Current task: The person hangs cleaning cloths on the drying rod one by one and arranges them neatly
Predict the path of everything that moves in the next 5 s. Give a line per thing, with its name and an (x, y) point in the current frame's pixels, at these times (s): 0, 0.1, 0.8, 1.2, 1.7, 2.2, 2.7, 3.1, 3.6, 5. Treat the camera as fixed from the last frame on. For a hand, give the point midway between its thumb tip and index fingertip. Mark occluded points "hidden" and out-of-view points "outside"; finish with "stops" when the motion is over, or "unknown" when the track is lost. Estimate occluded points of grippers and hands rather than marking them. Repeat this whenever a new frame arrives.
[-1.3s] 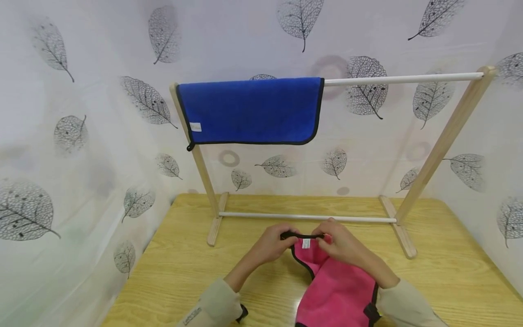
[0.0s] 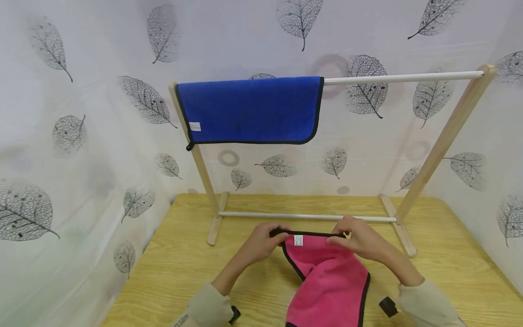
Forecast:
pink cloth with black trim: (329, 282) (329, 282) (314, 275) (309, 270) (311, 265) (321, 263) (329, 258) (327, 251) (331, 241) (365, 228)
left hand: (290, 235) (289, 235) (274, 228) (266, 225) (263, 218) (262, 213) (264, 207) (263, 201) (265, 194) (301, 184)
right hand: (329, 244) (330, 244) (342, 242) (354, 241) (363, 238) (377, 231) (388, 221) (393, 215) (410, 208) (460, 198)

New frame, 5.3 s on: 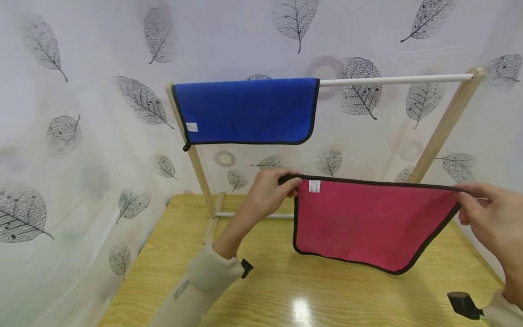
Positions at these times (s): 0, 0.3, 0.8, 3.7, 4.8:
pink cloth with black trim: (366, 223) (371, 220) (376, 213) (392, 121) (388, 106)
left hand: (302, 180) (304, 175) (307, 166) (331, 64) (334, 44)
right hand: (458, 191) (464, 185) (470, 173) (495, 57) (479, 36)

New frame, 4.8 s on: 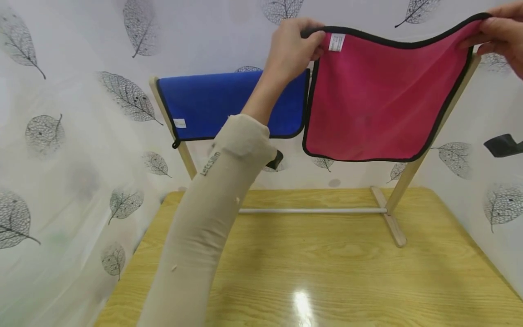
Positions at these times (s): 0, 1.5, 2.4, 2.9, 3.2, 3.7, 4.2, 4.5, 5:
left hand: (324, 31) (314, 45) (324, 68) (318, 59) (323, 67) (322, 69) (319, 65) (321, 71) (318, 63)
right hand: (477, 18) (466, 29) (444, 59) unknown

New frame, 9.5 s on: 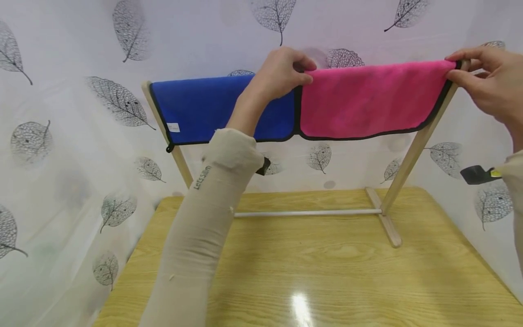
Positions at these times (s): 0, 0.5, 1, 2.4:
left hand: (315, 72) (303, 38) (273, 42) (233, 154)
right hand: (451, 61) (468, 54) (480, 51) (399, 148)

